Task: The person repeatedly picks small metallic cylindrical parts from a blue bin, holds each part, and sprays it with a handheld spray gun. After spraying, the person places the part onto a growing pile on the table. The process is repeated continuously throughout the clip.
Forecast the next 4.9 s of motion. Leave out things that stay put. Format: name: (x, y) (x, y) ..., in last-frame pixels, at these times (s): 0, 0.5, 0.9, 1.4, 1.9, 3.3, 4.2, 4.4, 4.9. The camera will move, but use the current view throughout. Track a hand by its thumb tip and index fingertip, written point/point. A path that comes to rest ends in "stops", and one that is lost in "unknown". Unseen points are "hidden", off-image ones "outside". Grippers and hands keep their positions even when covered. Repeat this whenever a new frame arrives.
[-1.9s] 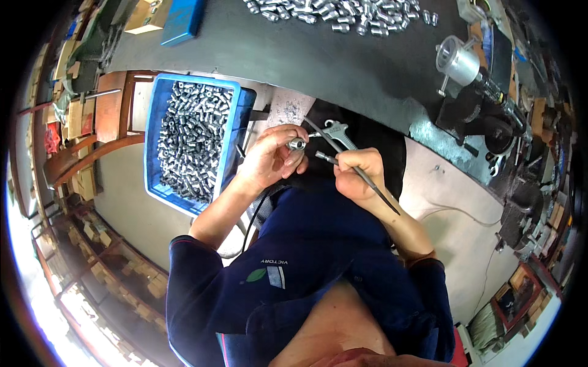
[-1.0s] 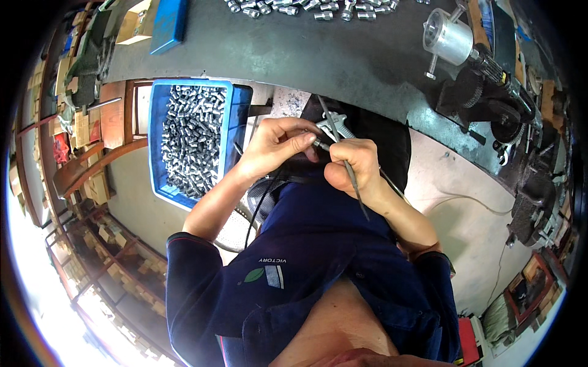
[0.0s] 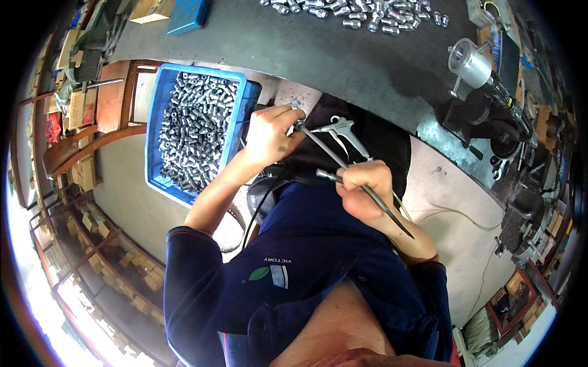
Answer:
long round metal file: (356, 179) (373, 177) (374, 176) (384, 180) (361, 172) (361, 163) (369, 157) (375, 166) (376, 170)
short steel plug gauge: (329, 176) (351, 175) (353, 174) (360, 173) (344, 170) (336, 153) (346, 147) (353, 156) (354, 163)
small metal cylindrical fitting: (299, 126) (282, 85) (348, 35) hidden hidden hidden hidden hidden hidden
small metal cylindrical fitting: hidden hidden hidden hidden hidden (310, 136) (317, 123) (314, 120) (308, 119)
left hand: (299, 133)/(303, 116) (285, 88)/(286, 75) (353, 44)/(352, 32) outside (209, 120)/(212, 113) (306, 119)/(316, 137) (321, 128)/(323, 117) (299, 104)/(321, 115) (295, 104)/(315, 120)
right hand: (344, 196)/(365, 191) (363, 189)/(381, 193) (364, 192)/(378, 195) (366, 187)/(381, 193) (356, 183)/(372, 192) (347, 172)/(366, 172) (356, 164)/(372, 169) (364, 173)/(380, 177) (366, 182)/(384, 184)

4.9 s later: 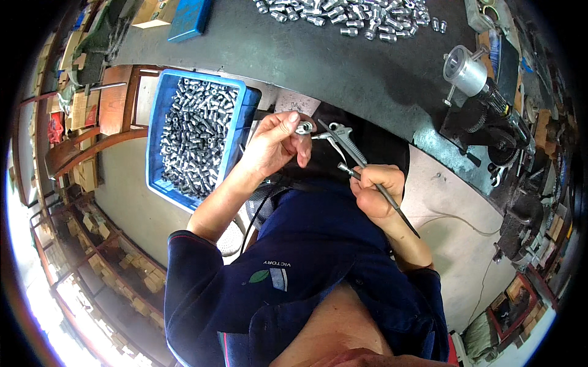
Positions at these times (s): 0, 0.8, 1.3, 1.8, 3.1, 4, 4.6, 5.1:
long round metal file: (371, 178) (354, 183) (375, 167) (384, 155) (361, 160) (358, 173) (356, 175) (358, 169)
short steel plug gauge: (349, 171) (322, 175) (353, 164) (357, 149) hidden (334, 166) (333, 162) (337, 160)
small metal cylindrical fitting: (304, 128) (309, 137) (307, 62) hidden hidden hidden hidden hidden
small metal cylindrical fitting: hidden hidden hidden hidden hidden (308, 154) (320, 155) (322, 149)
left hand: (291, 113)/(311, 129) (309, 145)/(313, 128) (315, 66)/(312, 56) (354, 129)/(349, 120) (220, 128)/(211, 129) (300, 134)/(314, 156) (322, 143)/(321, 156) (324, 152)/(328, 146)
right hand: (361, 189)/(379, 191) (338, 189)/(357, 190) (361, 177)/(376, 182) (372, 165)/(386, 173) (364, 172)/(378, 177) (347, 186)/(366, 184) (343, 184)/(361, 181) (345, 176)/(358, 180)

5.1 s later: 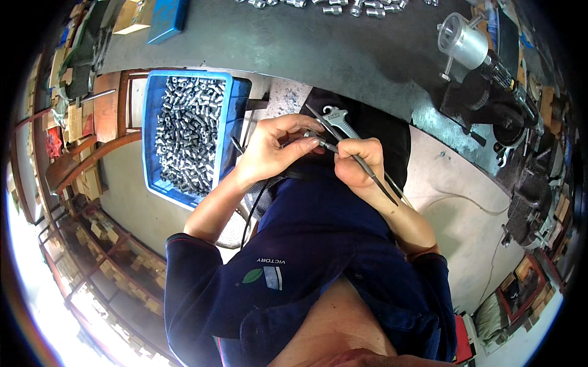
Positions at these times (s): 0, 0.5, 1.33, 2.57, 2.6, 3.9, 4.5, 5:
long round metal file: (354, 154) (358, 155) (336, 155) (355, 163) (353, 164) (359, 161) (356, 158) (347, 156)
short steel plug gauge: (331, 147) (335, 150) (303, 145) (337, 162) (335, 162) (342, 160) (328, 151) (323, 147)
small metal cylindrical fitting: hidden hidden hidden hidden hidden (179, 109) (294, 137) (306, 138)
left hand: (316, 140)/(320, 132) (324, 145)/(324, 136) (301, 134)/(305, 119) (185, 117)/(181, 105) (190, 128)/(186, 116) (179, 112)/(178, 108) (280, 124)/(299, 137) (308, 143)/(308, 134)
right hand: (341, 162)/(354, 166) (343, 165)/(354, 169) (320, 161)/(339, 163) (348, 180)/(363, 181) (346, 180)/(362, 180) (354, 174)/(369, 180) (346, 170)/(363, 167) (333, 166)/(350, 166)

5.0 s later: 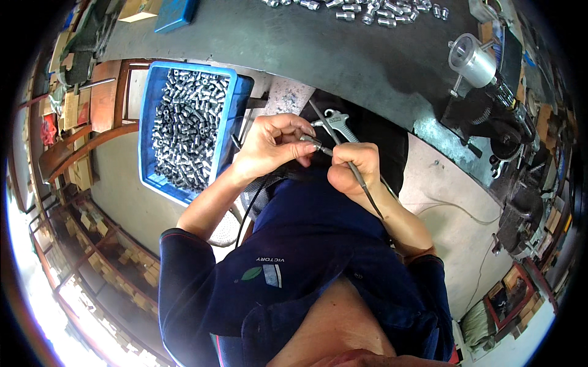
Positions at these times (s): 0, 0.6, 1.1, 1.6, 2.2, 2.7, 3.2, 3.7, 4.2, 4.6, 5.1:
long round metal file: (349, 161) (355, 180) (351, 182) (335, 162) (360, 182) (374, 182) (357, 172) (362, 172) (356, 173) (349, 165) (349, 162)
short steel plug gauge: (326, 150) (338, 188) (327, 184) (308, 155) (337, 179) (352, 173) (339, 170) (344, 169) (335, 169) (323, 155) (327, 151)
small metal cylindrical fitting: (310, 140) (284, 120) (283, 123) (290, 121) (287, 61) hidden hidden hidden hidden hidden hidden
small metal cylindrical fitting: hidden hidden hidden hidden hidden hidden hidden hidden (263, 117) (297, 138) (310, 140)
left hand: (311, 146)/(312, 136) (286, 126)/(286, 115) (284, 129)/(286, 115) (292, 127)/(293, 113) (292, 64)/(294, 54) outside (198, 124)/(200, 114) (199, 113)/(201, 110) (249, 111)/(258, 105) (291, 125)/(300, 135) (312, 145)/(313, 133)
right hand: (334, 170)/(351, 170) (355, 209)/(377, 203) (350, 202)/(366, 198) (322, 176)/(340, 172) (350, 198)/(370, 197) (363, 184)/(375, 195) (346, 189)/(364, 188) (353, 185)/(368, 186) (347, 183)/(365, 186) (336, 179)/(355, 176) (331, 174)/(351, 172)

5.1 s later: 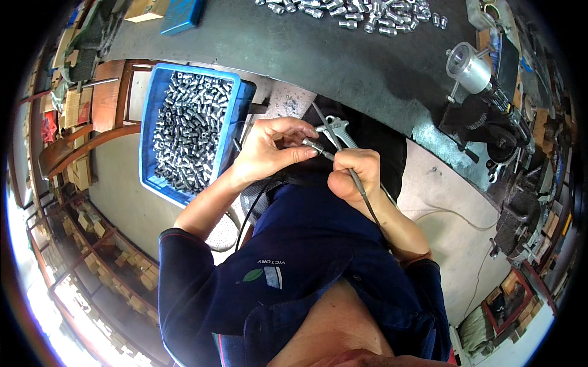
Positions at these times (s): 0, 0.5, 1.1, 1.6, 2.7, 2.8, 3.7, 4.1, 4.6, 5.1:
long round metal file: (349, 166) (353, 190) (338, 164) (363, 186) (353, 176) (352, 176) (364, 177) (359, 176) (350, 172) (347, 167)
short steel plug gauge: (328, 155) (334, 197) (309, 152) (340, 181) (335, 174) (335, 174) (345, 174) (338, 172) (323, 162) (325, 156)
small metal cylindrical fitting: (311, 145) (286, 123) (297, 125) (285, 63) hidden hidden hidden hidden hidden hidden
small metal cylindrical fitting: hidden hidden hidden hidden hidden hidden hidden (228, 126) (296, 150) (308, 146)
left hand: (314, 150)/(315, 138) (287, 130)/(291, 117) (297, 132)/(302, 116) (290, 65)/(290, 55) (207, 148)/(211, 141) (210, 149)/(211, 145) (215, 146)/(213, 138) (222, 120)/(229, 112) (293, 136)/(303, 151) (310, 153)/(315, 140)
right hand: (332, 178)/(351, 176) (353, 216)/(372, 210) (321, 176)/(341, 171) (346, 204)/(373, 200) (340, 191)/(364, 191) (339, 189)/(362, 190) (357, 189)/(370, 195) (347, 190)/(365, 189) (333, 187)/(354, 182) (331, 178)/(346, 175)

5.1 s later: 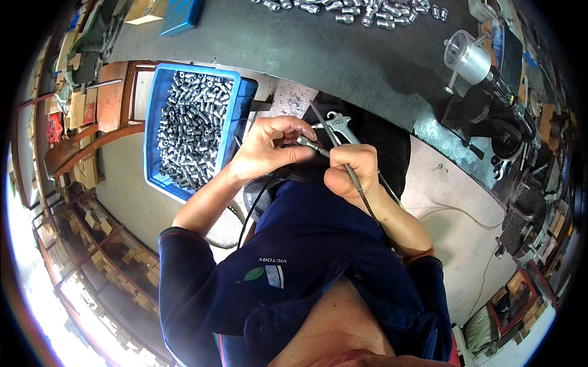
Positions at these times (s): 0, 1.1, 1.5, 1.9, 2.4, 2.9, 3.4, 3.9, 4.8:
long round metal file: (346, 163) (331, 157) (369, 175) (367, 173) (350, 171) (350, 172) (354, 165) (346, 165) (356, 158)
short steel plug gauge: (324, 152) (304, 148) (345, 170) (347, 169) (332, 169) (330, 167) (329, 154) (323, 152) (335, 147)
small metal cylindrical fitting: (307, 142) (310, 134) (344, 42) outside hidden hidden hidden hidden hidden
small metal cylindrical fitting: hidden hidden hidden hidden hidden (220, 116) (300, 136) (310, 143) (318, 135)
left hand: (309, 149)/(313, 136) (306, 142)/(312, 128) (338, 45)/(344, 31) outside (209, 140)/(210, 129) (214, 115)/(220, 109) (293, 121)/(305, 133) (311, 135)/(310, 137) (322, 141)/(327, 128)
right hand: (330, 174)/(346, 171) (319, 163)/(334, 164) (358, 191)/(376, 191) (359, 183)/(373, 188) (339, 186)/(357, 184) (343, 182)/(359, 184) (337, 179)/(360, 174) (331, 176)/(349, 172) (335, 167)/(356, 169)

